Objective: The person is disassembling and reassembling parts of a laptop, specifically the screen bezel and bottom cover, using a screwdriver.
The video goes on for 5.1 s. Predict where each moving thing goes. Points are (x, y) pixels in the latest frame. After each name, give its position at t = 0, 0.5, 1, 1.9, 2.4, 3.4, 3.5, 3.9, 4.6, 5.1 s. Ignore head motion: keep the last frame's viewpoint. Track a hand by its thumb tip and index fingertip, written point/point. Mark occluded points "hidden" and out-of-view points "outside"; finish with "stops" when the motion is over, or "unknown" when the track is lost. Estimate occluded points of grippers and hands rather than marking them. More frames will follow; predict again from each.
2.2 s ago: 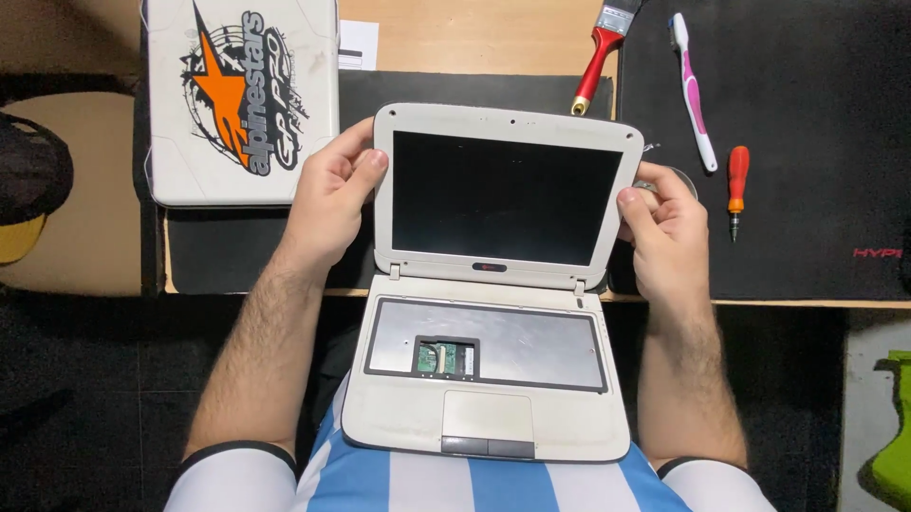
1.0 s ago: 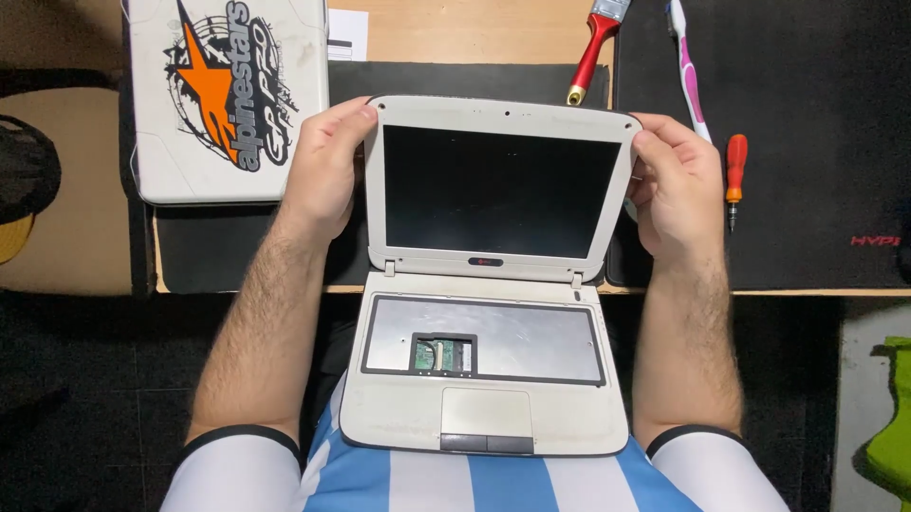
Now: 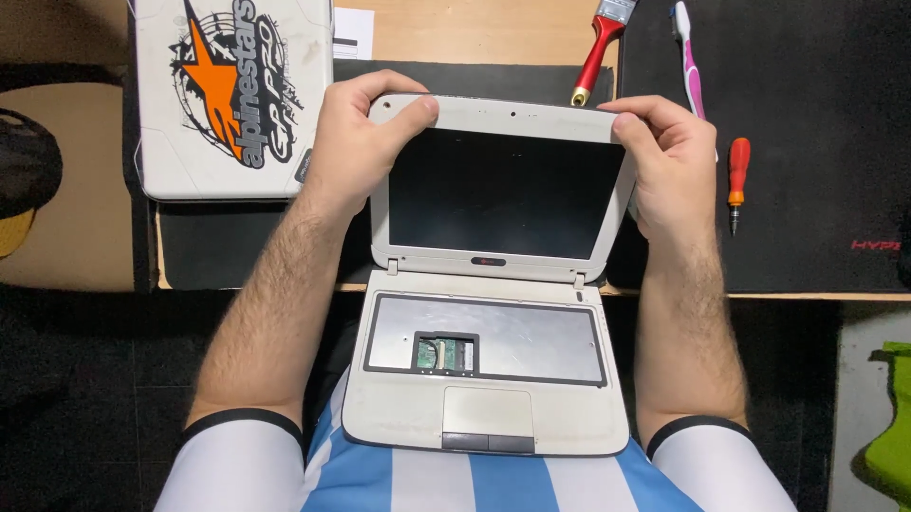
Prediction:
white laptop with keyboard removed: (488, 276) (486, 277) (485, 277) (487, 277) (489, 275) (489, 279) (488, 281) (488, 282) (488, 282) (487, 313)
left hand: (432, 103)/(432, 100) (474, 95)/(481, 117) (488, 93)/(489, 106) (413, 263)/(378, 185) (441, 268)/(366, 155) (414, 264)/(383, 198) (416, 265)/(382, 208) (383, 262)/(384, 228) (374, 218)/(358, 250) (363, 247)/(364, 219)
right hand: (618, 120)/(600, 109) (563, 110)/(548, 111) (555, 109)/(540, 121) (576, 276)/(613, 208) (543, 276)/(654, 148) (573, 279)/(595, 223) (587, 278)/(603, 233) (599, 278)/(608, 247) (602, 267)/(596, 254) (594, 290)/(619, 222)

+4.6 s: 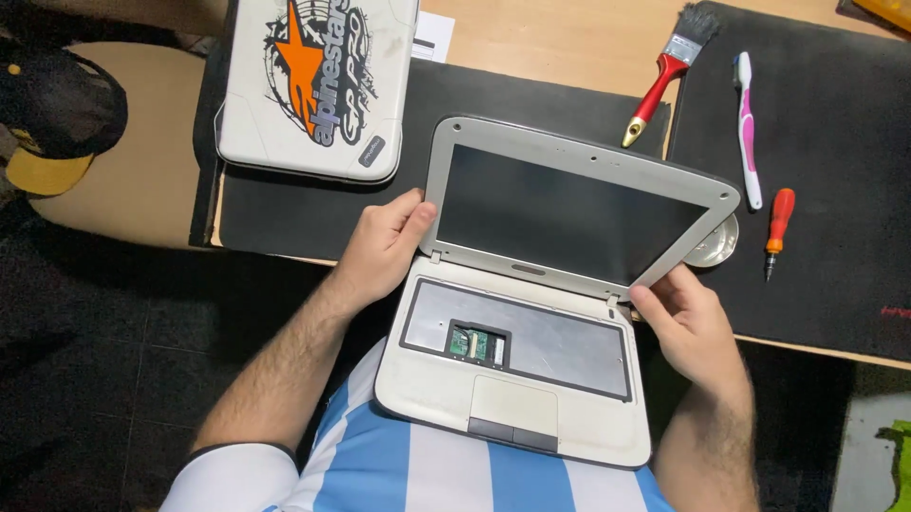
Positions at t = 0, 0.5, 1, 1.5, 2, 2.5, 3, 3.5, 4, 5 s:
white laptop with keyboard removed: (525, 286) (520, 315) (516, 318) stops
red-orange screwdriver: (777, 232) (777, 232) (777, 232) (777, 232) (777, 232) (777, 232) (773, 219) (793, 214) (801, 210) (822, 237)
left hand: (431, 207)/(409, 236) (415, 232)/(418, 207) (437, 243)/(428, 206) (485, 301)/(500, 201) (401, 341)/(470, 210) (414, 332)/(479, 200) (592, 259)/(618, 210) (605, 230)/(612, 209) (605, 225)/(612, 209) (600, 254)/(625, 204)
right hand: (636, 289)/(631, 276) (626, 310)/(659, 248) (609, 315)/(643, 260) (593, 350)/(632, 265) (624, 367)/(623, 270) (624, 369)/(627, 265) (763, 224)/(783, 219) (786, 216)/(799, 223) (793, 214)/(808, 217) (811, 234)/(854, 219)

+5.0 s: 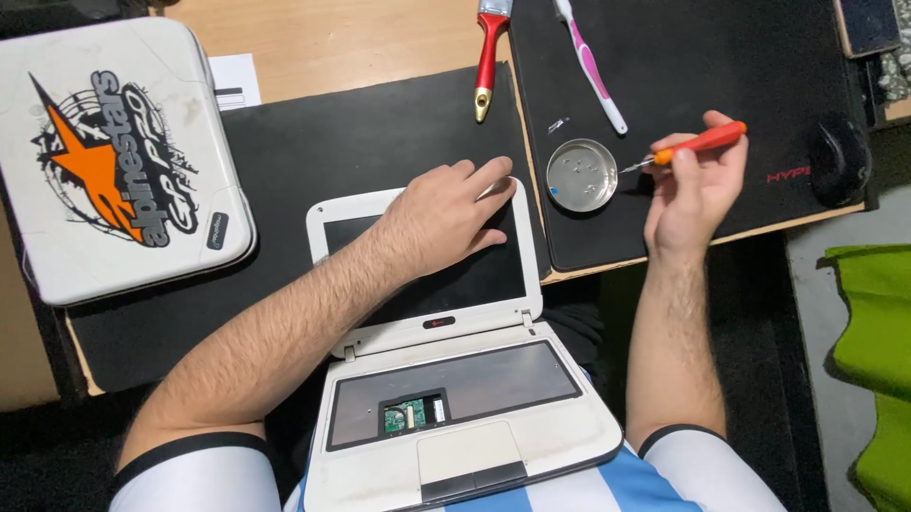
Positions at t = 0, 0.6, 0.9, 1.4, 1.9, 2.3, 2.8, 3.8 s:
red-orange screwdriver: (689, 146) (621, 142) (622, 140) (580, 171) (563, 171) (564, 172) (567, 172) (564, 181)
left hand: (502, 239)/(503, 185) (497, 236)/(496, 194) (498, 238)/(498, 195) (497, 233)/(496, 197) (495, 232)/(493, 200) (496, 232)/(492, 201) (494, 230)/(491, 202) (500, 198)/(500, 192)
right hand: (678, 148)/(709, 119) (604, 144)/(660, 108) (605, 143)/(659, 109) (565, 171)/(622, 146) (547, 173)/(593, 147) (546, 172)/(590, 147) (550, 171)/(596, 144) (553, 183)/(604, 157)

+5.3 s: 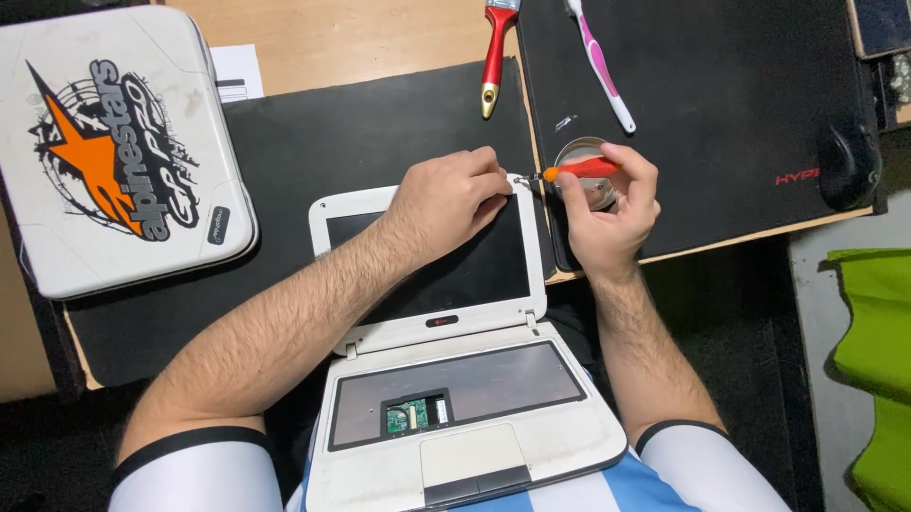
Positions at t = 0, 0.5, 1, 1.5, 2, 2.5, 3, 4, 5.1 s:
red-orange screwdriver: (572, 171) (570, 175) (565, 177) (554, 163) (546, 156) (546, 155) (542, 154) (543, 152) (540, 161)
right hand: (559, 170)/(606, 146) (556, 175)/(596, 156) (555, 176)/(586, 160) (546, 169)/(579, 149) (527, 164)/(564, 138) (528, 162)/(558, 136) (534, 158)/(552, 133) (534, 160)/(551, 130) (523, 163)/(551, 144)

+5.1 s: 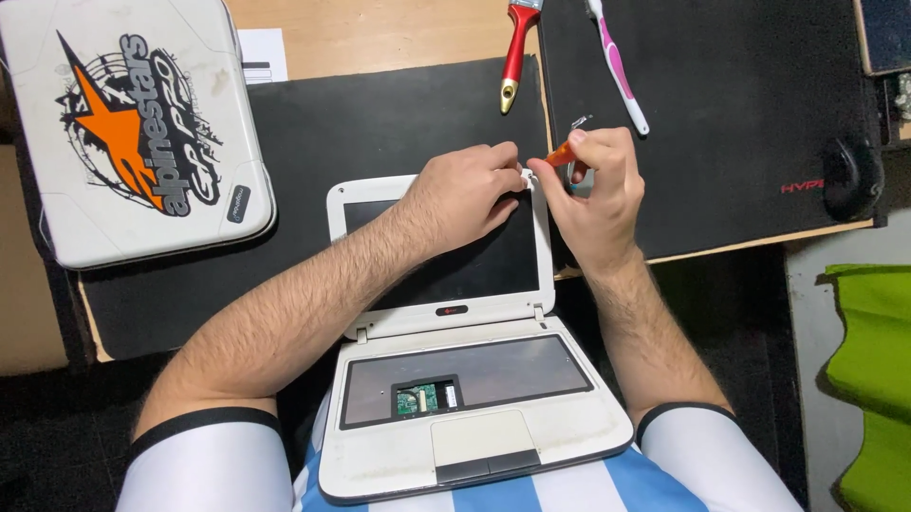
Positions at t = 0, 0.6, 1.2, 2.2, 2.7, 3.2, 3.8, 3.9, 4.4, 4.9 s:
red-orange screwdriver: (558, 156) (559, 155) (559, 155) (560, 155) (558, 150) (568, 158) (558, 155) (558, 148) (682, 159) (664, 158)
left hand: (510, 203)/(513, 191) (511, 204)/(513, 194) (511, 205)/(512, 193) (511, 204)/(513, 192) (510, 205)/(513, 193) (510, 204)/(512, 192) (510, 205)/(513, 192) (509, 205)/(513, 192) (487, 187)/(512, 187) (342, 194)/(345, 182)
right hand: (540, 158)/(570, 139) (541, 155)/(571, 139) (542, 157)/(573, 138) (544, 157)/(571, 138) (546, 157)/(568, 128) (546, 157)/(583, 138) (544, 164)/(569, 135) (544, 158)/(570, 127) (671, 157)/(730, 129) (649, 163)/(709, 138)

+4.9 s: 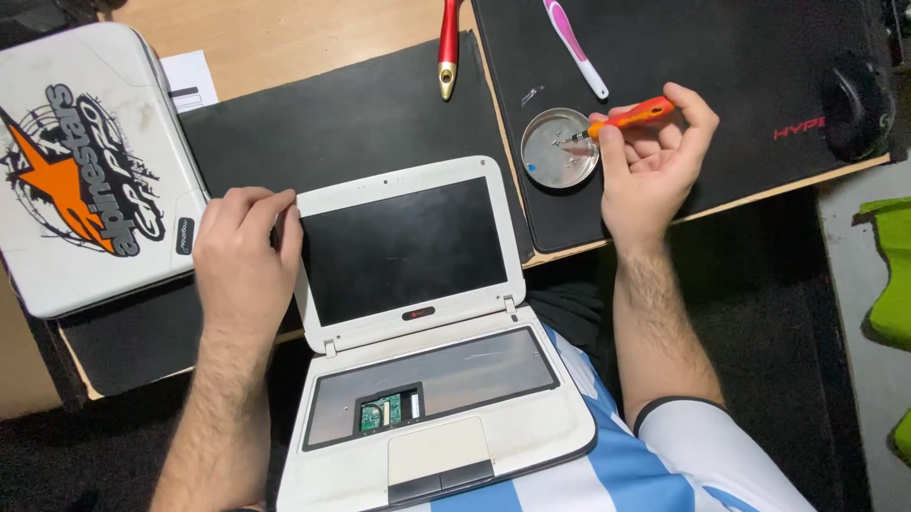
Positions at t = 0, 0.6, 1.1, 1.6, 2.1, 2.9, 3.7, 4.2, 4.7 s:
red-orange screwdriver: (621, 119) (614, 118) (619, 118) (597, 105) (290, 139) (285, 145) (283, 147) (263, 202) (271, 195)
left hand: (289, 207)/(289, 195) (281, 223)/(303, 203) (288, 225)/(297, 209) (293, 229)/(296, 216) (289, 237)/(284, 226) (280, 236)/(284, 232) (283, 235)/(285, 222) (295, 236)/(297, 228) (292, 238)/(294, 228)
right hand: (608, 127)/(665, 91) (601, 124)/(656, 91) (604, 121)/(668, 87) (579, 109)/(652, 61) (282, 151)/(271, 91) (286, 158)/(264, 105) (282, 165)/(265, 111) (275, 203)/(225, 180) (274, 203)/(241, 179)

